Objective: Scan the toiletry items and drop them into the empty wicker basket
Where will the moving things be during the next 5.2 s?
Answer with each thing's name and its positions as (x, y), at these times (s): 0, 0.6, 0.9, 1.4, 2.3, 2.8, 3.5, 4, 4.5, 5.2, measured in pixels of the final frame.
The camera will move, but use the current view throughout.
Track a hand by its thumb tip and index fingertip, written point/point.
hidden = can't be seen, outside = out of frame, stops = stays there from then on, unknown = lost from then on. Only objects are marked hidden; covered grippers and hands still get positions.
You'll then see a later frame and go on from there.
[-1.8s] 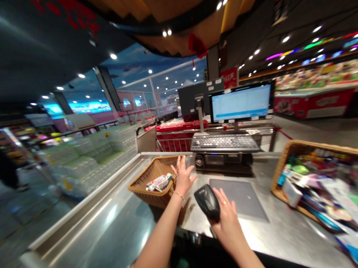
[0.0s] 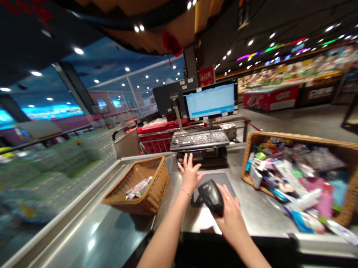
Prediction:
black handheld barcode scanner: (211, 197) (224, 198) (230, 199) (241, 202) (258, 204) (262, 206) (266, 209) (259, 210) (255, 218) (249, 220)
small white box with orange edge: (256, 176) (256, 176) (256, 176) (256, 176) (256, 176) (256, 176) (254, 179) (249, 188) (249, 191) (255, 197)
right hand: (217, 208)/(212, 190) (229, 209)/(226, 190) (235, 211)/(232, 191) (246, 214)/(243, 192) (262, 211)/(263, 195) (265, 215)/(267, 199) (267, 219)/(268, 199) (260, 217)/(259, 201) (259, 228)/(257, 209) (254, 232)/(250, 212)

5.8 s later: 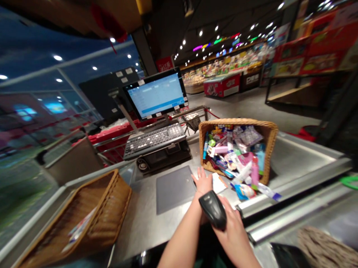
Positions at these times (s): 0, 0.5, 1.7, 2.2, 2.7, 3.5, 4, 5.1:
black handheld barcode scanner: (213, 210) (213, 209) (214, 212) (205, 207) (199, 206) (190, 202) (189, 205) (178, 210)
small white box with orange edge: (217, 183) (210, 179) (194, 170) (184, 168) (176, 170) (168, 169) (164, 170) (154, 173)
left hand: (215, 186)/(211, 176) (212, 191)/(203, 173) (195, 180)/(188, 163) (185, 179)/(178, 163) (178, 179)/(171, 164) (169, 179)/(162, 165) (166, 180)/(158, 166) (157, 182)/(149, 168)
right hand: (217, 219)/(212, 201) (216, 217)/(214, 201) (217, 221)/(215, 202) (210, 218)/(206, 199) (205, 219)/(201, 196) (196, 215)/(192, 194) (194, 217)/(190, 196) (185, 220)/(179, 200)

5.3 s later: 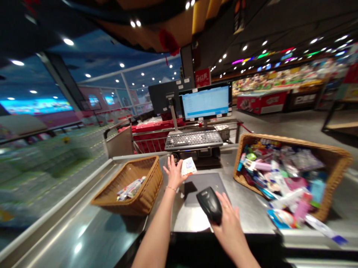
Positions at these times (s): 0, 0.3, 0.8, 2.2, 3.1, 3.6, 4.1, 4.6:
black handheld barcode scanner: (209, 205) (208, 204) (204, 204) (193, 203) (187, 204) (183, 205) (180, 206) (179, 206)
small white box with orange edge: (188, 167) (186, 166) (183, 165) (173, 164) (167, 164) (162, 165) (158, 165) (155, 166)
left hand: (188, 176)/(183, 162) (185, 176)/(180, 161) (182, 175)/(177, 160) (172, 174)/(167, 159) (167, 174)/(161, 160) (163, 174)/(156, 160) (159, 175)/(152, 161) (156, 176)/(149, 162)
right hand: (217, 218)/(212, 197) (215, 216)/(210, 197) (211, 216)/(205, 196) (201, 214)/(195, 194) (194, 215)/(188, 196) (191, 217)/(184, 196) (188, 218)/(183, 196) (187, 218)/(182, 197)

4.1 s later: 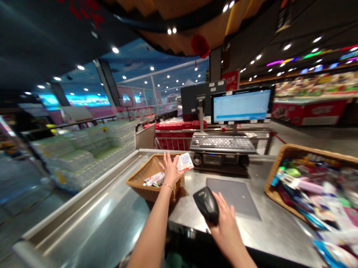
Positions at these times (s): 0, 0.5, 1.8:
small white box with orange edge: (185, 162) (181, 162) (171, 161)
left hand: (184, 171)/(179, 157) (182, 171)/(176, 157) (173, 169)/(165, 158)

